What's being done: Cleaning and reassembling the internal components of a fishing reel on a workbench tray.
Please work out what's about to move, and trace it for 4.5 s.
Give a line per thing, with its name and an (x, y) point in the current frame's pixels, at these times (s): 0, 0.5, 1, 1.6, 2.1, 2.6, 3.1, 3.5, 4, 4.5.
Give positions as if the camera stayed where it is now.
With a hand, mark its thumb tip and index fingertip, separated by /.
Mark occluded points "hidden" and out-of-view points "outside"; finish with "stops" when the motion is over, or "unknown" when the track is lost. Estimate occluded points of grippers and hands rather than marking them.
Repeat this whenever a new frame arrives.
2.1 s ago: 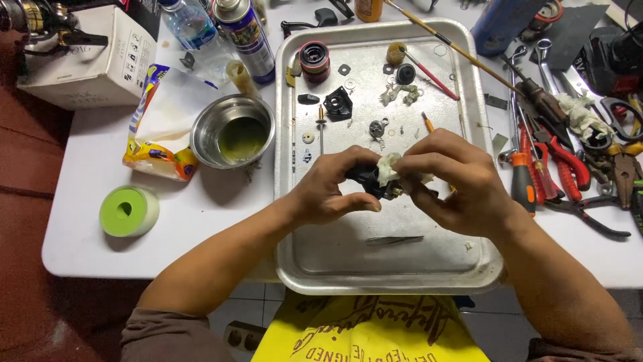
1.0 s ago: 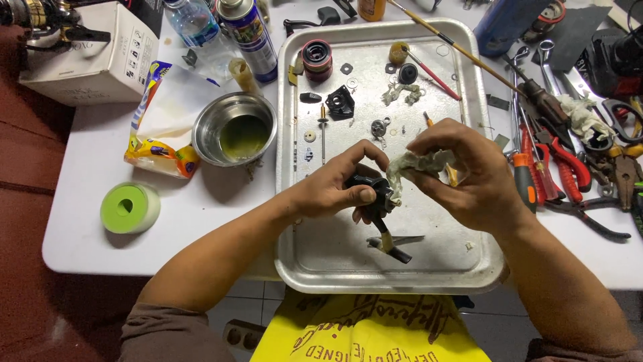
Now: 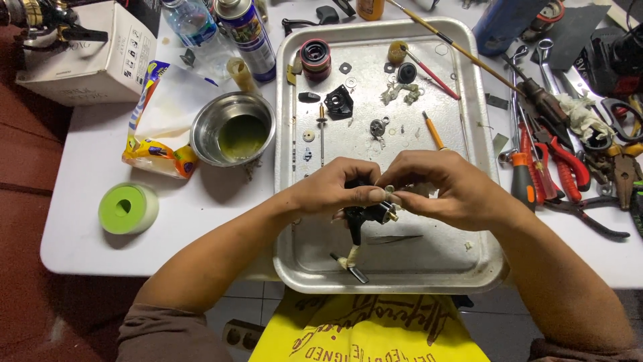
black fishing reel body: (364, 211) (364, 190) (362, 189) (358, 178) (361, 178) (368, 183) (372, 185) (366, 181) (383, 186) (375, 190)
crumpled white tissue: (390, 192) (400, 177) (407, 178) (392, 178) (392, 177) (398, 172) (401, 181) (392, 183) (411, 170) (435, 145)
left hand: (383, 188)/(378, 195) (379, 178)/(383, 177) (374, 184)/(381, 180) (381, 197)/(380, 177) (382, 196)/(384, 167) (386, 204)/(388, 166) (391, 211)/(392, 169) (390, 206)/(384, 169) (386, 215)/(393, 171) (369, 202)/(391, 169)
right hand: (390, 195)/(380, 189) (397, 169)/(390, 163) (399, 183)/(389, 169) (397, 177)/(393, 177) (399, 173)/(396, 175) (402, 170)/(394, 174) (405, 174)/(395, 178) (394, 185)/(396, 184) (413, 170)/(408, 164) (435, 144)/(432, 130)

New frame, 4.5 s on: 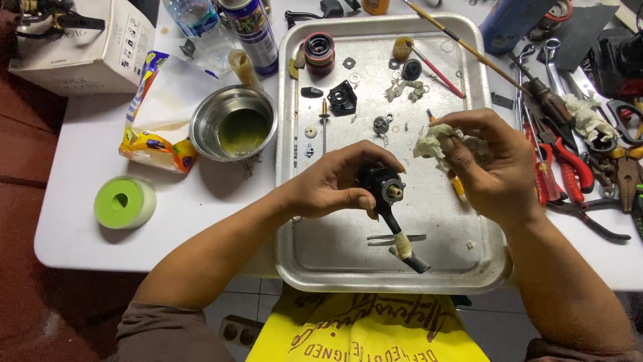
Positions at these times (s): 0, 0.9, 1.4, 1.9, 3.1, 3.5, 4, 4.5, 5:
black fishing reel body: (382, 189) (382, 182) (370, 175) (368, 181) (372, 163) (381, 173) (376, 168) (377, 168) (376, 151)
crumpled white tissue: (442, 145) (408, 169) (382, 183) (385, 167) (434, 146) (410, 171) (401, 164) (406, 160) (449, 139)
left hand: (375, 201)/(398, 169) (373, 181)/(400, 167) (366, 138)/(384, 158) (365, 142)/(384, 162) (356, 155)/(382, 134) (369, 170)/(389, 147) (365, 160)/(390, 143) (367, 160)/(395, 140) (358, 144)/(375, 127)
right hand: (443, 143)/(440, 129) (417, 173)/(411, 164) (389, 198)/(384, 191) (390, 185)/(388, 180) (437, 147)/(449, 125) (407, 172)/(406, 155) (407, 169)/(400, 159) (411, 155)/(403, 149) (469, 136)/(473, 123)

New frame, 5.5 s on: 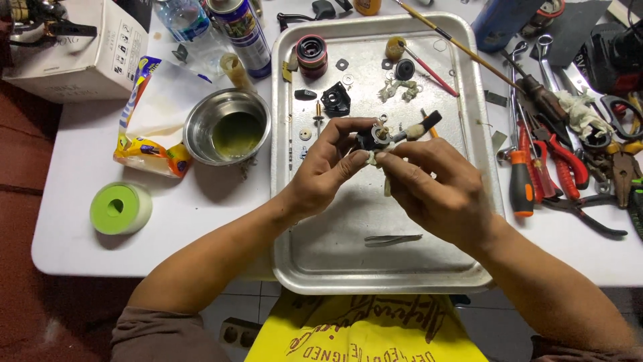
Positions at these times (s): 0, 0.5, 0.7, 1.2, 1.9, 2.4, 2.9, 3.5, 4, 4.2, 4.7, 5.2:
black fishing reel body: (373, 140) (370, 145) (372, 150) (371, 146) (368, 193) (364, 204) (364, 210) (361, 195) (360, 186) (366, 188) (367, 193) (370, 194)
crumpled white tissue: (379, 163) (394, 169) (395, 171) (398, 166) (417, 193) (412, 203) (409, 212) (406, 191) (411, 186) (415, 183) (419, 189) (420, 192)
left hand: (364, 154)/(371, 126) (360, 161)/(367, 126) (365, 167)/(369, 131) (359, 160)/(370, 125) (367, 174)/(386, 146) (374, 183)/(390, 158) (379, 197)/(396, 167) (375, 195)/(387, 150) (379, 199)/(383, 146) (383, 200)/(385, 149) (384, 206)/(387, 155) (384, 209)/(388, 156)
right hand: (389, 171)/(379, 156) (403, 157)/(382, 159) (404, 159)/(384, 161) (410, 151)/(390, 154) (404, 178)/(388, 170) (396, 194)/(381, 185) (388, 203)/(388, 194) (389, 189)/(381, 174) (388, 186)/(386, 181) (390, 178)/(388, 175) (393, 186)/(392, 183) (393, 185)/(396, 188)

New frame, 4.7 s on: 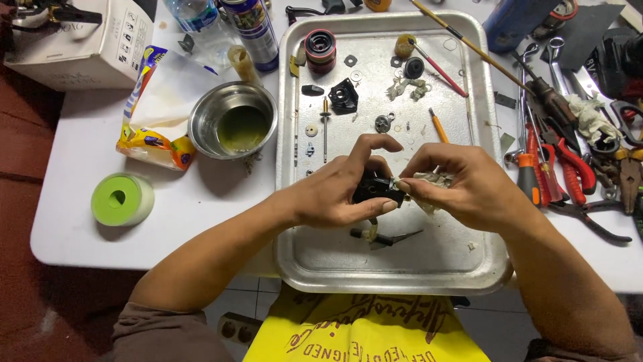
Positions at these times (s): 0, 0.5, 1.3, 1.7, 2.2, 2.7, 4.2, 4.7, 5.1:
black fishing reel body: (376, 191) (378, 192) (369, 193) (372, 197) (364, 172) (362, 172) (353, 191) (340, 194) (366, 216)
crumpled white tissue: (428, 188) (429, 191) (430, 187) (428, 193) (403, 199) (416, 172) (411, 171) (433, 162) (430, 209)
left hand: (393, 204)/(397, 153) (393, 208)/(398, 154) (365, 209)/(378, 135) (365, 195)/(381, 131) (358, 151)/(381, 128) (355, 146)/(380, 145) (356, 166)/(395, 149) (337, 173)/(394, 145) (371, 210)/(407, 158)
right hand: (402, 184)/(400, 181) (402, 183)/(405, 187) (413, 185)/(413, 173) (402, 186)/(397, 188) (396, 190)/(391, 197) (407, 160)/(394, 164) (418, 168)/(396, 175) (417, 165)/(414, 151) (406, 209)/(400, 204)

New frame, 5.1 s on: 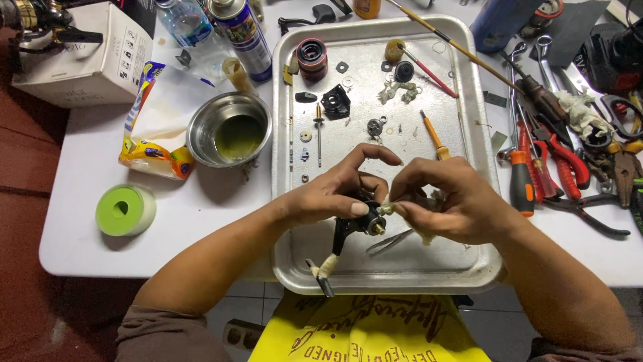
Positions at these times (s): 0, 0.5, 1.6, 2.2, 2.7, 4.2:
crumpled white tissue: (418, 209) (415, 207) (403, 221) (401, 233) (398, 231) (406, 234)
left hand: (360, 212)/(396, 161) (368, 207)/(393, 156) (369, 214)/(387, 165) (372, 219)/(393, 173) (374, 216)/(393, 177) (380, 219)/(394, 176)
right hand: (394, 211)/(389, 206) (387, 201)/(388, 196) (389, 205)/(382, 201) (384, 219)/(384, 217) (384, 214)/(391, 216) (395, 215)/(398, 210)

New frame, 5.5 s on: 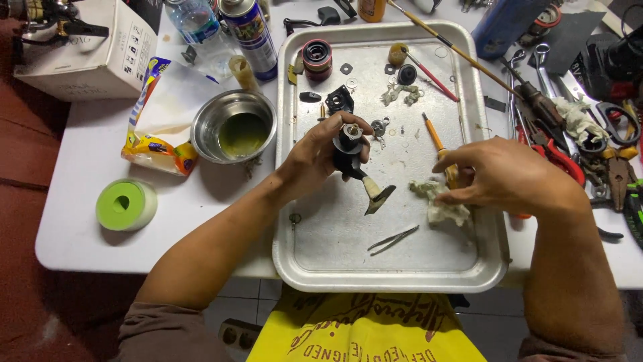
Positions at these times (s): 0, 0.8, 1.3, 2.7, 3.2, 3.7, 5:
black fishing reel body: (349, 153) (363, 208) (329, 163) (308, 146) (328, 167) (332, 169) (363, 152)
crumpled white tissue: (440, 202) (394, 191) (414, 145) (334, 150) (343, 136) (343, 141) (371, 126)
left hand: (339, 122)/(368, 133) (387, 178)/(393, 188) (326, 121)/(367, 127) (287, 98)/(327, 114) (320, 119)/(352, 113) (318, 136)/(337, 106) (370, 156)/(360, 106)
right hand: (441, 202)/(434, 178) (396, 188)/(387, 173) (425, 151)/(439, 135) (354, 157)/(339, 143) (359, 144)/(350, 129) (337, 154)/(336, 146) (374, 142)/(373, 124)

